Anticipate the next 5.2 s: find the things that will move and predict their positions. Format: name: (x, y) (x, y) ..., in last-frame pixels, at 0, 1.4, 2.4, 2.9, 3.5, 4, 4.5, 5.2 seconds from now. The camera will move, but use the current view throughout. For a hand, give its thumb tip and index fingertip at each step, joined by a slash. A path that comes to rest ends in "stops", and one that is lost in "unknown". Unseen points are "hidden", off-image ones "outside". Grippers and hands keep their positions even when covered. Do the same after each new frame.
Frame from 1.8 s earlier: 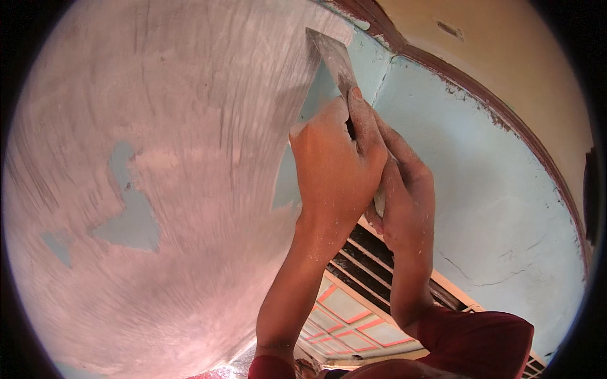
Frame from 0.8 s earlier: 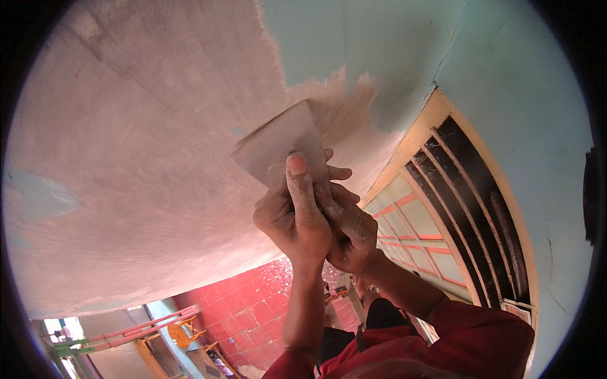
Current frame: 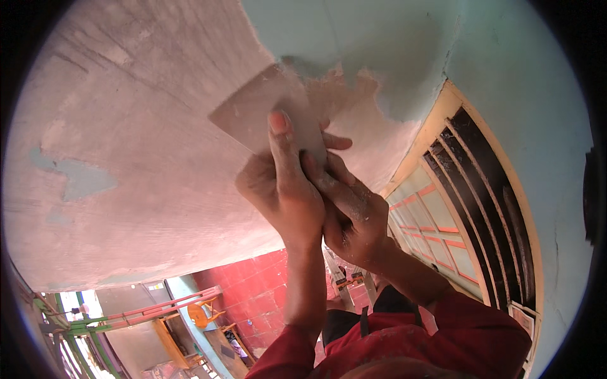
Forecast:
metal paint scraper: (285, 128) (245, 125) outside hidden hidden hidden hidden hidden
left hand: (274, 113)/(324, 135) (217, 116)/(271, 119) outside/(218, 5) unknown
right hand: (315, 202)/(307, 165) (287, 223)/(275, 164) (250, 173)/(231, 59) (212, 56)/outside unknown

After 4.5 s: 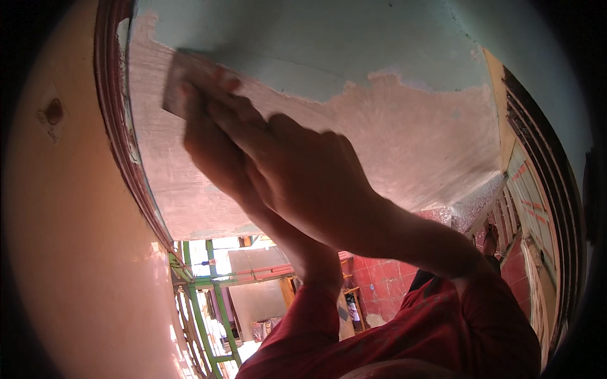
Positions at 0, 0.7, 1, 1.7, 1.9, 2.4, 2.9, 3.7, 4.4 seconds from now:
metal paint scraper: (193, 83) (174, 73) (204, 77) (160, 52) (179, 58) (202, 66) (210, 74) (154, 44) (459, 225)
left hand: (185, 96)/(227, 79) (165, 83)/(205, 60) (185, 81)/(224, 66) (136, 58)/(181, 27) (163, 73)/(201, 48) (179, 78)/(219, 56) (195, 89)/(232, 71) (177, 81)/(220, 61) (413, 243)/(406, 231)
right hand: (251, 151)/(236, 118) (237, 140)/(216, 103) (265, 141)/(244, 101) (230, 111)/(204, 74) (233, 123)/(210, 86) (257, 132)/(235, 90) (260, 132)/(247, 94) (198, 108)/(202, 74) (461, 244)/(463, 237)

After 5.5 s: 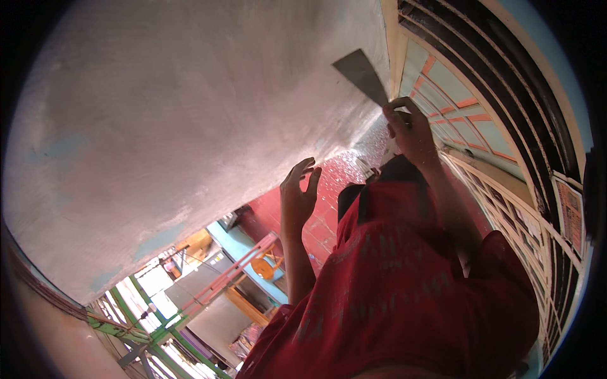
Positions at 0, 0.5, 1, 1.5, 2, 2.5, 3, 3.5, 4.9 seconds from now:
metal paint scraper: (370, 87) (228, 66) (233, 44) (235, 34) (207, 24) (228, 28) (201, 21) (203, 26) (158, 13)
left hand: (318, 169)/(311, 157) (208, 84)/(236, 53) (221, 33)/(260, 30) (219, 21)/(269, 24) (187, 7)/(248, 9) (213, 14)/(266, 19) (184, 8)/(248, 8) (189, 10)/(245, 17) (140, 6)/(206, 4)
right hand: (387, 109)/(383, 112) (276, 81)/(279, 103) (283, 54)/(291, 89) (288, 42)/(309, 77) (266, 36)/(271, 65) (286, 42)/(312, 74) (266, 35)/(294, 69) (266, 41)/(291, 80) (225, 21)/(258, 58)

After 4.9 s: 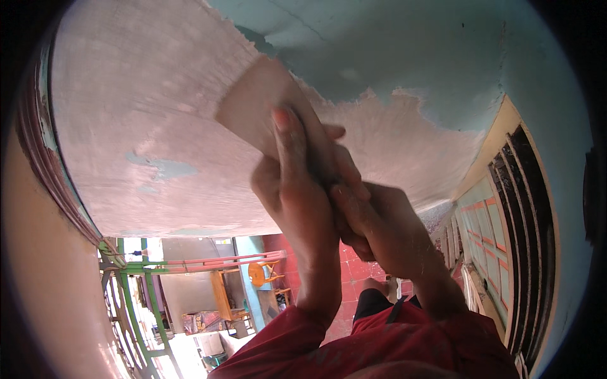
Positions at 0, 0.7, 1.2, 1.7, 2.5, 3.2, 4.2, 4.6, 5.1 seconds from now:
metal paint scraper: (283, 121) (275, 120) (299, 135) (271, 118) (191, 47) (175, 39) (295, 143) (324, 190) (342, 150)
left hand: (265, 110)/(331, 136) (259, 121)/(319, 137) (287, 128)/(335, 151) (251, 101)/(312, 124) (155, 35)/(247, 44) (193, 86)/(254, 99) (300, 153)/(272, 120) (314, 196)/(353, 170) (333, 161)/(372, 157)
right hand: (337, 184)/(344, 225) (338, 185)/(343, 217) (340, 189)/(346, 224) (323, 179)/(331, 220) (267, 130)/(284, 200) (245, 125)/(263, 206) (336, 206)/(316, 215) (355, 222)/(355, 217) (372, 198)/(362, 180)

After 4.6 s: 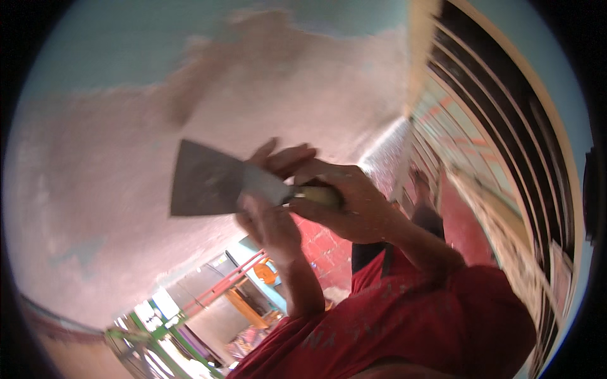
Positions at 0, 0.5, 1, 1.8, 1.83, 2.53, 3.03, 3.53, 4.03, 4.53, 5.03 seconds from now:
metal paint scraper: (242, 185) (240, 131) (243, 124) (209, 119) (213, 122) (203, 126) (192, 108) (192, 129) (132, 119) (132, 128) (28, 120)
left hand: (228, 200)/(265, 145) (227, 151)/(277, 121) (228, 136)/(288, 116) (199, 133)/(267, 113) (199, 134)/(266, 113) (181, 142)/(260, 123) (174, 132)/(255, 113) (155, 143)/(238, 115) (112, 135)/(208, 92) (102, 147)/(186, 97) unknown
right hand: (293, 201)/(294, 193) (299, 164)/(283, 149) (308, 157)/(294, 140) (295, 158)/(278, 141) (295, 161)/(279, 143) (285, 162)/(273, 143) (277, 153)/(271, 140) (253, 154)/(249, 148) (244, 153)/(225, 148) (228, 177)/(200, 157) (116, 183)/(129, 152)

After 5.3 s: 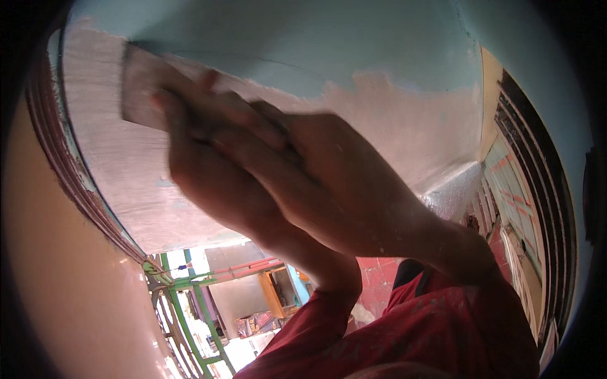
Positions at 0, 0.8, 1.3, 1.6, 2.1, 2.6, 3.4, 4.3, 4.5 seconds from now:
metal paint scraper: (174, 98) (377, 211) (360, 146) (365, 131) (357, 120) (357, 132) (343, 116) (320, 119) (308, 119)
left hand: (151, 112)/(220, 83) (384, 228)/(392, 192) (349, 158)/(388, 144) (351, 142)/(390, 133) (344, 132)/(385, 125) (337, 135)/(377, 131) (330, 123)/(375, 122) (305, 128)/(364, 130) (298, 129)/(357, 129)
right hand: (248, 177)/(233, 130) (401, 231)/(407, 224) (394, 165)/(389, 186) (398, 158)/(393, 162) (393, 148)/(390, 141) (387, 151)/(383, 144) (381, 142)/(380, 166) (363, 145)/(361, 172) (355, 150)/(347, 156)

